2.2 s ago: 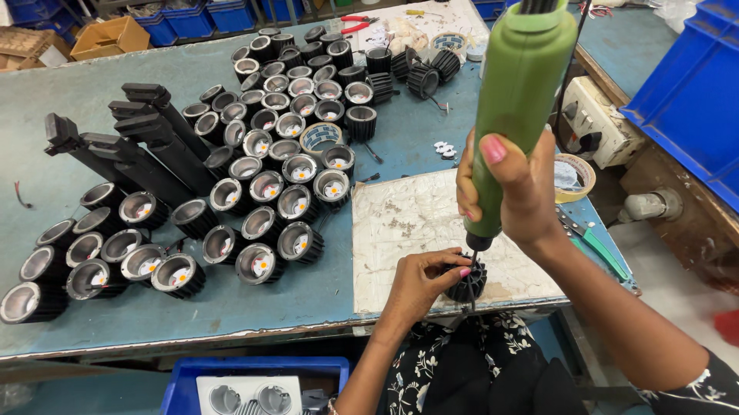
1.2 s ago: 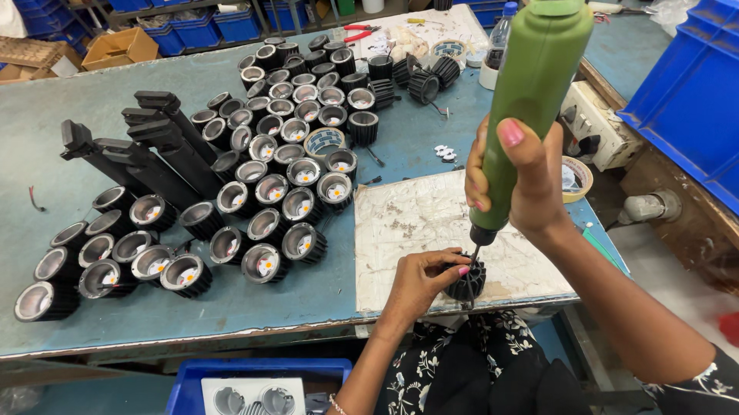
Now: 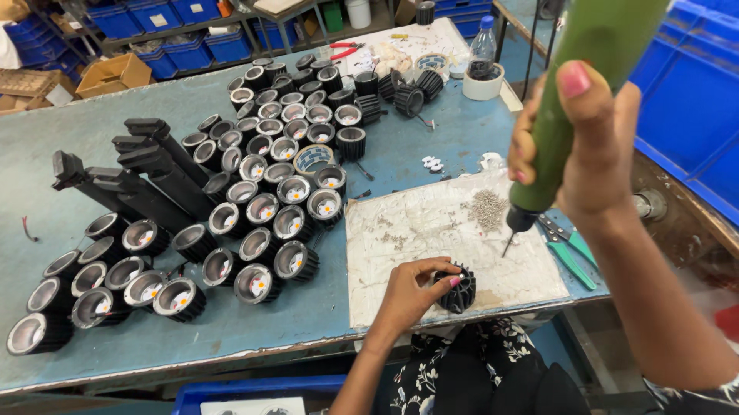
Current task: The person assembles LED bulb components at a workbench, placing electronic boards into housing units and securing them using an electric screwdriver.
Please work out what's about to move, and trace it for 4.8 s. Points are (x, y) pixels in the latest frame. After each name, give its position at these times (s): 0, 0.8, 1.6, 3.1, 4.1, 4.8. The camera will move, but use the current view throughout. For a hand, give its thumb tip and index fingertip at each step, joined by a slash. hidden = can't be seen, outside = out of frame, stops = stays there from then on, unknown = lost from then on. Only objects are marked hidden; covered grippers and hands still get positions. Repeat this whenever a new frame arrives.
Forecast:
green electric screwdriver: (572, 98) (663, 142) (658, 119) (599, 133) (591, 168) (531, 159)
left hand: (455, 281)/(456, 271) (463, 203)/(460, 205) (443, 267)/(441, 263) (456, 314)/(434, 235) (470, 315)/(456, 281) (461, 288)/(460, 281)
right hand: (573, 82)/(536, 120) (665, 155)/(611, 166) outside/(613, 136) (678, 110)/(577, 141) (655, 149)/(586, 166) (544, 159)/(513, 174)

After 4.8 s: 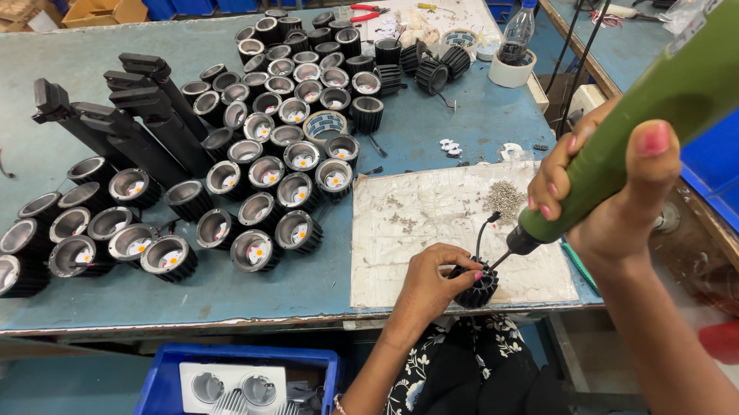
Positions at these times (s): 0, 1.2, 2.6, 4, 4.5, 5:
green electric screwdriver: (624, 138) (602, 134) (614, 130) (555, 122) (595, 119) (621, 153)
left hand: (478, 274)/(478, 267) (478, 276)/(479, 267) (489, 301)/(458, 245) (490, 305)/(471, 252) (492, 301)/(472, 252) (495, 305)/(473, 259)
right hand: (658, 137)/(584, 156) (605, 148)/(553, 162) (673, 129)/(578, 156) (578, 141)/(509, 171) (646, 122)/(550, 156) (676, 181)/(584, 157)

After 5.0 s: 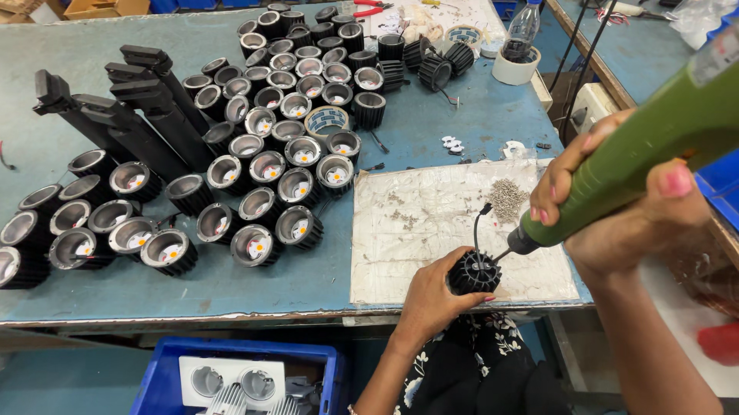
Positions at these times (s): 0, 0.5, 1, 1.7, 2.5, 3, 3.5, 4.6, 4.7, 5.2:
green electric screwdriver: (629, 148) (622, 139) (611, 161) (620, 172) (617, 143) (604, 124) (610, 122) (639, 112) (644, 99) outside
black finned LED housing with wire: (473, 277) (476, 275) (475, 274) (477, 275) (476, 274) (476, 273) (479, 276) (487, 280) (492, 281) (512, 270)
left hand: (495, 301)/(474, 255) (496, 298)/(474, 250) (497, 298)/(476, 253) (498, 298)/(476, 252) (497, 297)/(475, 249) (498, 296)/(475, 247) (502, 299)/(476, 251) (507, 303)/(489, 261) (508, 305)/(495, 264) (511, 291)/(516, 246)
right hand: (685, 176)/(591, 152) (673, 151)/(574, 151) (628, 174)/(580, 160) (660, 179)/(596, 165) (616, 167)/(577, 157) (615, 150)/(561, 150) (622, 146)/(561, 147) (663, 107)/(584, 131) (670, 86)/(587, 119) outside

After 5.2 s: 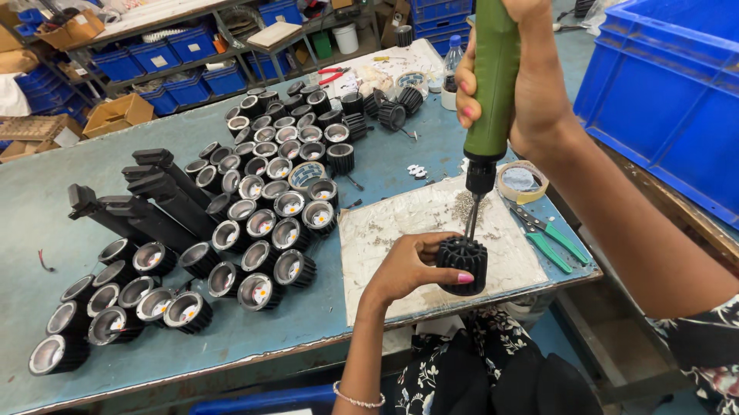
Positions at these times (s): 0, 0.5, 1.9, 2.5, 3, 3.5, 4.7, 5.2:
green electric screwdriver: (494, 63) (492, 119) (483, 131) (462, 130) (462, 132) (446, 142) (457, 146) (452, 162)
black finned LED housing with wire: (462, 265) (448, 272) stops
left hand: (462, 281)/(464, 245) (467, 287)/(440, 253) stops
right hand: outside/(471, 48) (504, 116)/(467, 137) (537, 129)/(477, 168) (501, 129)/(455, 165) (508, 131)/(455, 168) (447, 148)/(432, 167) (425, 153)/(436, 157) (427, 152)/(443, 160)

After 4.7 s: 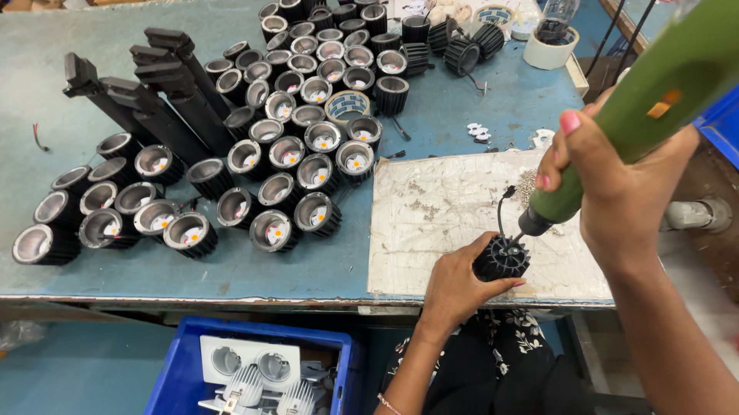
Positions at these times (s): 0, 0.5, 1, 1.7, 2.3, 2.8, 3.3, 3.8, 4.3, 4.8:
green electric screwdriver: (633, 115) (599, 138) (603, 123) (678, 101) outside (720, 112) (664, 134) (677, 156) (674, 131) (660, 123)
black finned LED housing with wire: (501, 261) (501, 261) (500, 257) (504, 258) (504, 266) (514, 268) stops
left hand: (525, 284)/(500, 239) (524, 285)/(499, 236) (525, 280)/(497, 230) (525, 279)/(500, 244) (529, 284)/(500, 244) (538, 294)/(507, 241) stops
right hand: (570, 115)/(583, 125) (566, 112)/(584, 131) (560, 112)/(585, 115) (640, 67)/(650, 84) outside outside/(665, 122) (732, 117)/(642, 130) (708, 159)/(661, 133) outside/(631, 131) outside/(615, 136)

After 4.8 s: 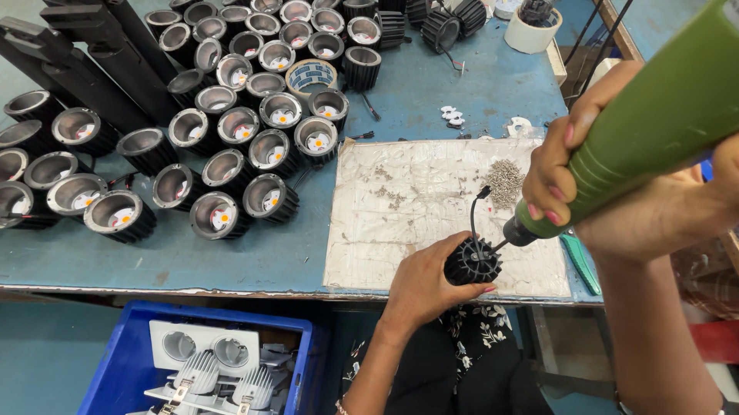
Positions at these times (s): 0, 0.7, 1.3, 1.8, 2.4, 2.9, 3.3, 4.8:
green electric screwdriver: (633, 136) (644, 125) (694, 141) (642, 131) (632, 140) (625, 137) (610, 132) hidden
black finned LED housing with wire: (472, 264) (472, 264) (473, 267) (471, 267) (469, 266) (469, 266) (470, 265) (62, 251)
left hand: (493, 290)/(469, 235) (493, 292)/(467, 239) (494, 296)/(469, 239) (492, 296)/(466, 238) (488, 295)/(466, 239) (488, 294)/(465, 239) (490, 292)/(466, 236) (81, 262)/(40, 233)
right hand: outside/(584, 144) outside/(575, 151) outside/(611, 140) outside/(586, 150) (549, 132)/(579, 147) (691, 174)/(580, 138) (689, 184)/(563, 137) (512, 213)/(537, 204)

